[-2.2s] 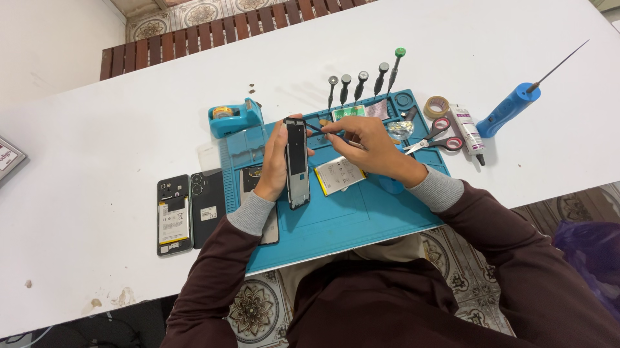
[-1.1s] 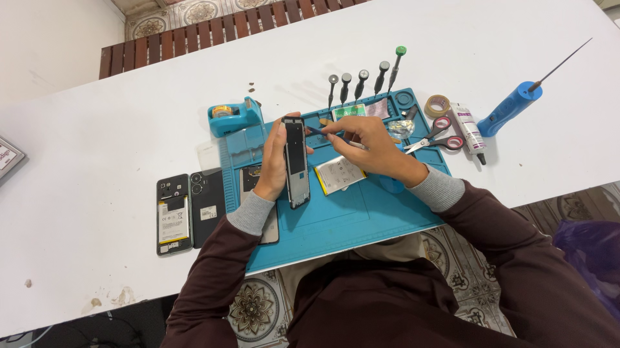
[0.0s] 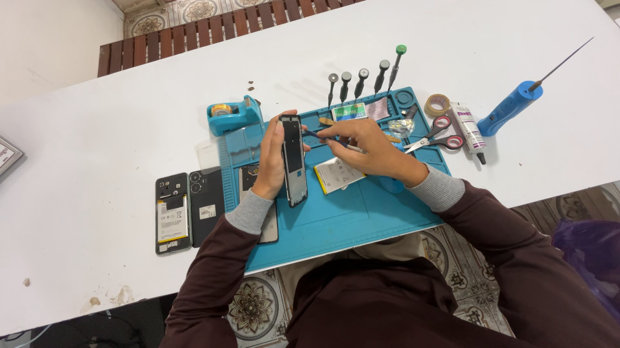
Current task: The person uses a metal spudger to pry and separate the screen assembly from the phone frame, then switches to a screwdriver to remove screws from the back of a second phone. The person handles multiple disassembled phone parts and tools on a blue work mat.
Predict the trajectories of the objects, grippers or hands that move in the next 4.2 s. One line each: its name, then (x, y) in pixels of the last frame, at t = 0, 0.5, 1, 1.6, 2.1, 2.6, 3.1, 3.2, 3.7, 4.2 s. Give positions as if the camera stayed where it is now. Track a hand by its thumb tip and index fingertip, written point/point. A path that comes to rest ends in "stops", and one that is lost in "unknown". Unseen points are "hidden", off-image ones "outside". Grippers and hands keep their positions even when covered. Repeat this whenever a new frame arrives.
black and silver phone frame: (294, 160) (289, 155) (281, 151) (280, 151) (281, 151) (281, 151) (287, 149) (290, 149) (292, 150) (284, 149)
blue-handled metal spudger: (333, 140) (334, 138) (332, 157) (333, 158) (331, 155) (332, 156) (333, 140) (333, 138) (336, 133) (335, 153)
left hand: (279, 127)/(296, 113) (264, 123)/(286, 107) (243, 123)/(270, 106) (242, 123)/(267, 105) (243, 123)/(268, 106) (243, 122)/(270, 105) (261, 126)/(283, 101) (263, 127)/(286, 101) (266, 130)/(291, 102) (253, 122)/(276, 100)
right hand: (330, 144)/(320, 135) (334, 144)/(322, 132) (328, 164)/(316, 157) (330, 164)/(319, 157) (327, 162)/(315, 156) (330, 162)/(318, 157) (329, 144)/(316, 137) (330, 141)/(318, 132) (332, 135)/(319, 126) (325, 158)/(315, 153)

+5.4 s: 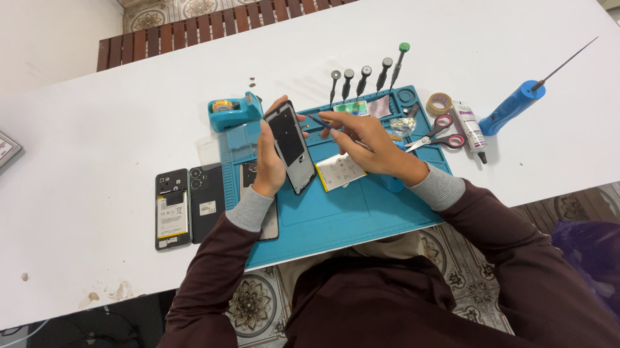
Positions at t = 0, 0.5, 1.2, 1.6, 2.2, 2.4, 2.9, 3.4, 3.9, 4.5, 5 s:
blue-handled metal spudger: (338, 131) (332, 145) (338, 150) (342, 156) (339, 158) (338, 159) (337, 160) (337, 160) (337, 161) (335, 155) (337, 161)
left hand: (262, 125)/(287, 99) (257, 122)/(281, 99) (256, 121)/(279, 98) (256, 122)/(281, 98) (255, 124)/(275, 97) stops
right hand: (335, 135)/(321, 113) (326, 148)/(312, 131) (329, 152)/(328, 156) (335, 157)/(332, 166) (331, 160)/(326, 162) (329, 160)/(327, 162) (330, 162)/(327, 164) (329, 163)/(327, 164) (328, 163)/(327, 165) (326, 159)/(323, 158) (329, 165)/(330, 168)

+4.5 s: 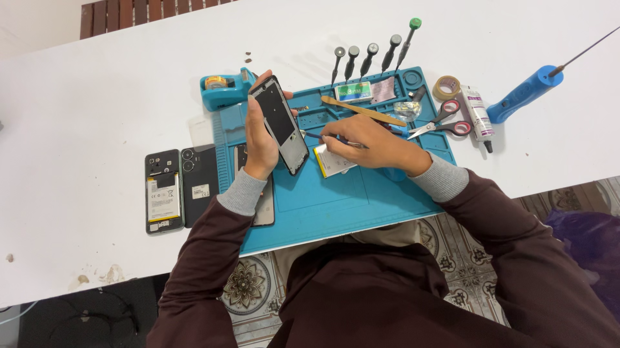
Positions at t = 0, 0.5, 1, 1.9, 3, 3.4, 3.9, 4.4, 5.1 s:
blue-handled metal spudger: (335, 139) (338, 146) (337, 149) (333, 145) (333, 154) (331, 159) (328, 166) (324, 173) (322, 169)
left hand: (249, 102)/(271, 73) (248, 102)/(270, 74) (248, 102)/(270, 74) (265, 120)/(274, 81) (263, 118)/(275, 81) (261, 117)/(274, 81) (258, 114)/(277, 79) (257, 115)/(286, 80) (256, 114)/(283, 79)
right hand: (327, 143)/(323, 142) (329, 150)/(330, 153) (333, 149)/(337, 161) (328, 143)/(328, 165) (323, 154)/(329, 175) (323, 160)/(330, 180) (323, 168)/(321, 183) (313, 185)/(305, 180) (312, 177)/(304, 177)

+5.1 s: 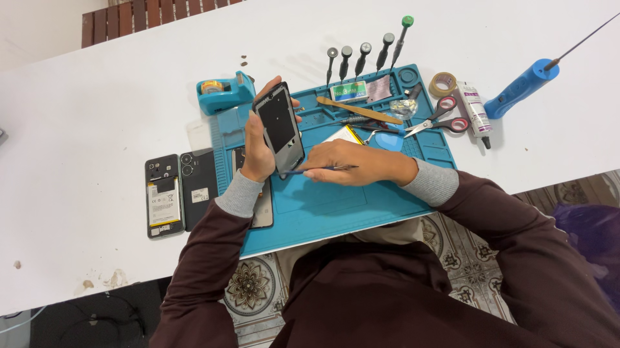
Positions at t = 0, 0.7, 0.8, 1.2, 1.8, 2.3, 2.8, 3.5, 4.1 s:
black and silver phone frame: (281, 130) (301, 144) stops
blue-handled metal spudger: (320, 169) (327, 135) (326, 136) (329, 134) (328, 132) (324, 132) (324, 130) (329, 137) (324, 174)
left hand: (251, 117)/(278, 81) (267, 115)/(300, 89) (270, 117)/(304, 91) (271, 119)/(305, 95) (271, 119)/(304, 94) (272, 118)/(305, 94) (273, 119)/(304, 94) (270, 115)/(307, 94) (268, 115)/(306, 95)
right hand: (309, 178)/(302, 178) (327, 134)/(315, 140) (326, 135)/(314, 139) (323, 135)/(312, 131) (319, 139)/(310, 123) (319, 141)/(306, 123) (319, 138)/(306, 123) (321, 137)/(306, 138) (318, 182)/(304, 184)

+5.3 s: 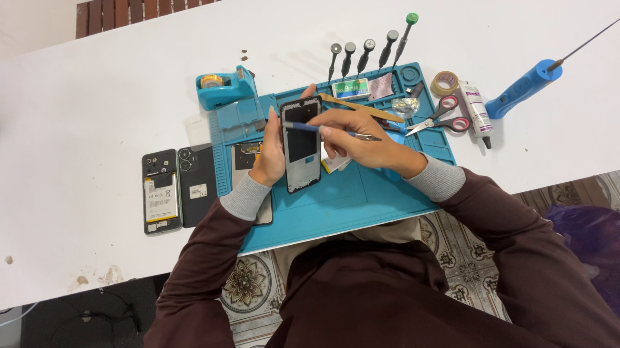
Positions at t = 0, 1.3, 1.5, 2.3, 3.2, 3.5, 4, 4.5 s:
blue-handled metal spudger: (331, 131) (337, 164) (340, 165) (340, 116) stops
right hand: (324, 131)/(308, 130) (330, 176)/(321, 177) (335, 176)/(329, 175) (328, 114)/(328, 107) (329, 112)/(329, 105) (327, 115)/(327, 109) (331, 109)/(329, 104) (331, 110)/(329, 105)

